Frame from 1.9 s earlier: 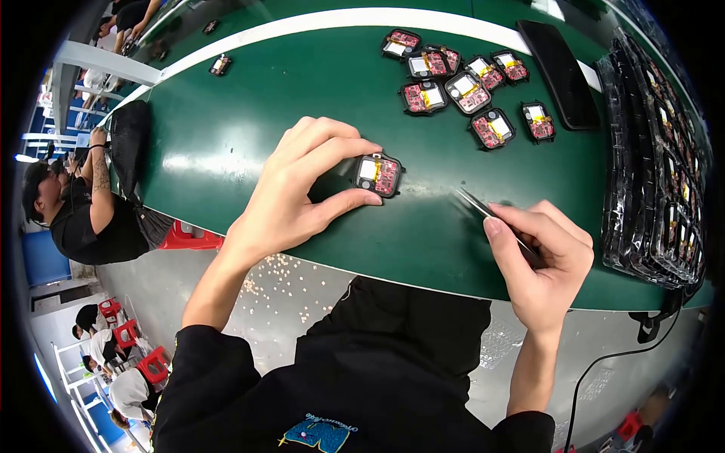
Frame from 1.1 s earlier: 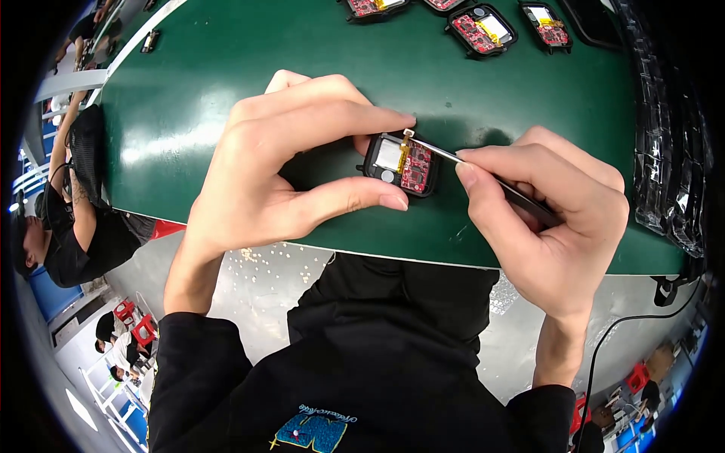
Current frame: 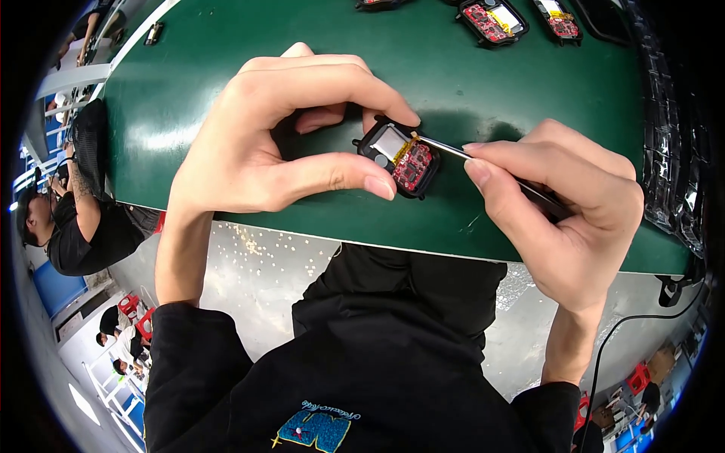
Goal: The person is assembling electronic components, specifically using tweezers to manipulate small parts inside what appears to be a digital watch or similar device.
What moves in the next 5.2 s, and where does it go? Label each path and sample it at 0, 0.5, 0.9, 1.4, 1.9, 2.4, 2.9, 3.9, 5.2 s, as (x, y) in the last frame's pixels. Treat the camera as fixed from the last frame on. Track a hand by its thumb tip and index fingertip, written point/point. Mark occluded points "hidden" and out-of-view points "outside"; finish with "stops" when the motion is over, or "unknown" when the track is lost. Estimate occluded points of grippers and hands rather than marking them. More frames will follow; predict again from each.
metal tweezers: (481, 165) (480, 169) (496, 170) (507, 163) (510, 162) (506, 165) (510, 159) (497, 175) (492, 171)
black watch case with red circuit board: (400, 156) (399, 161) (397, 160) (373, 116) outside outside outside hidden hidden
black watch case with red circuit board: hidden hidden hidden hidden outside outside (283, 46) (417, 166) (412, 162)
left hand: (372, 222)/(386, 116) (375, 213)/(392, 128) (377, 211)/(401, 127) (368, 160)/(375, 86) outside outside (324, 110)/(320, 0) (400, 219)/(423, 130) (388, 227)/(402, 126)
right hand: (487, 172)/(478, 154) (486, 173)/(475, 155) (498, 172)/(491, 154) (498, 165)/(501, 145) (501, 163)/(500, 141) (491, 161)/(491, 138) (498, 154)/(498, 131) (494, 171)/(491, 163) (491, 174)/(486, 159)

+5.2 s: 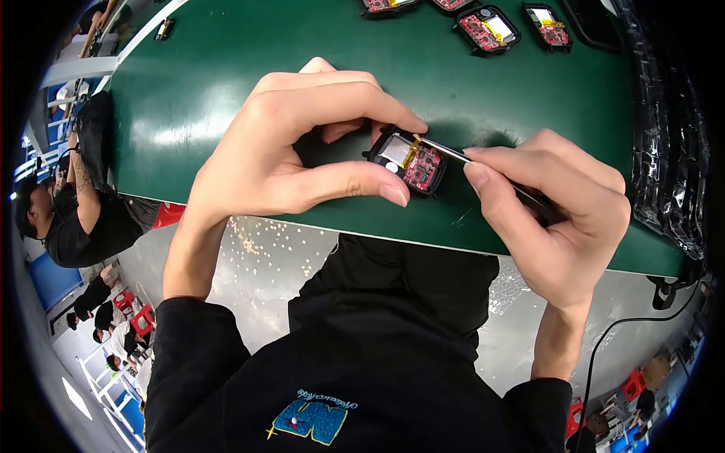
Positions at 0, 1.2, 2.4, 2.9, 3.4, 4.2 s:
metal tweezers: (484, 169) (477, 181) (480, 181) (467, 190) (467, 197) (501, 184)
black watch case with red circuit board: (409, 160) (401, 170) (402, 169) (405, 169) (405, 175) outside
left hand: (385, 221)/(400, 126) (384, 222)/(398, 147) (384, 221)/(393, 142) (389, 220)/(403, 138) (391, 222)/(406, 145) (438, 24)/outside
right hand: (483, 172)/(478, 157) (477, 183)/(466, 164) (477, 184)/(473, 170) (471, 189)/(466, 173) (472, 193)/(468, 178) (491, 183)/(500, 166)

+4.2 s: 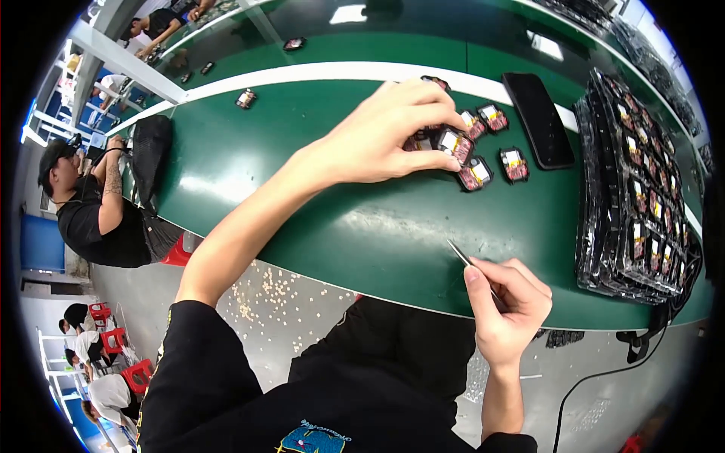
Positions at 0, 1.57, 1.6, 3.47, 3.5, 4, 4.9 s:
metal tweezers: (473, 270) (473, 265) (475, 265) (457, 259) (457, 259) (455, 259) (453, 265)
black watch case with red circuit board: hidden (363, 174) (367, 177) (415, 247) (415, 247) (409, 253) (407, 255)
left hand: (447, 166)/(462, 127) (360, 198)/(360, 152) (365, 199)/(365, 155) (400, 282)/(409, 225) (400, 281)/(408, 225) (387, 288)/(405, 227) (388, 286)/(405, 236)
right hand: (468, 270)/(473, 259) (468, 269)/(474, 259) (472, 271)/(478, 260) (459, 261)/(456, 244) (457, 261)/(455, 244) (457, 263)/(453, 252) (454, 265)/(448, 256)

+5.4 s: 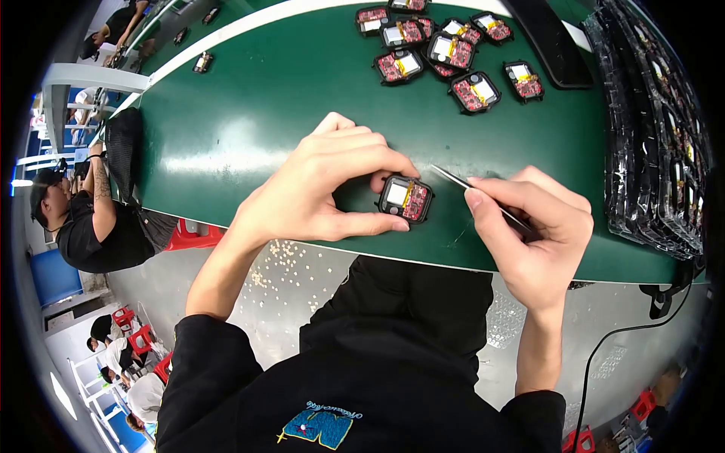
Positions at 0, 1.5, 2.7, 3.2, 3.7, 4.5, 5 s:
metal tweezers: (478, 194) (483, 188) (461, 201) (459, 197) (457, 198) (456, 206) (455, 209)
black watch case with red circuit board: (406, 198) (345, 55) stops
black watch case with red circuit board: hidden (322, 127) (403, 195) (405, 189) (397, 192) (395, 201) (396, 203)
left hand: (391, 227)/(410, 174) (327, 141)/(347, 113) (390, 239)/(403, 167) (389, 235)/(404, 163) (380, 240)/(391, 163) (381, 245)/(391, 174) (381, 242)/(387, 183)
right hand: (478, 197)/(476, 185) (474, 186)/(476, 169) (458, 199)/(454, 190) (462, 200)/(457, 181) (459, 200)/(453, 186) (456, 209)/(447, 198) (457, 212)/(446, 199)

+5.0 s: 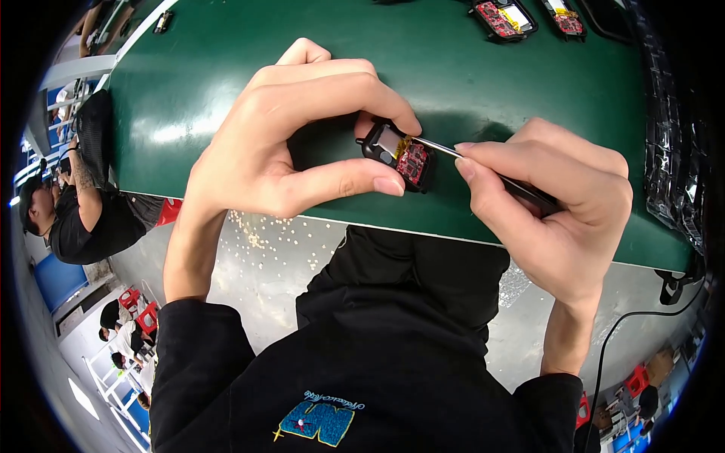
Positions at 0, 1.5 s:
metal tweezers: (478, 164) (519, 154)
black watch case with red circuit board: (399, 155) outside
left hand: (380, 207)/(385, 129) outside
right hand: (480, 168)/(468, 151) (506, 147)/(507, 128)

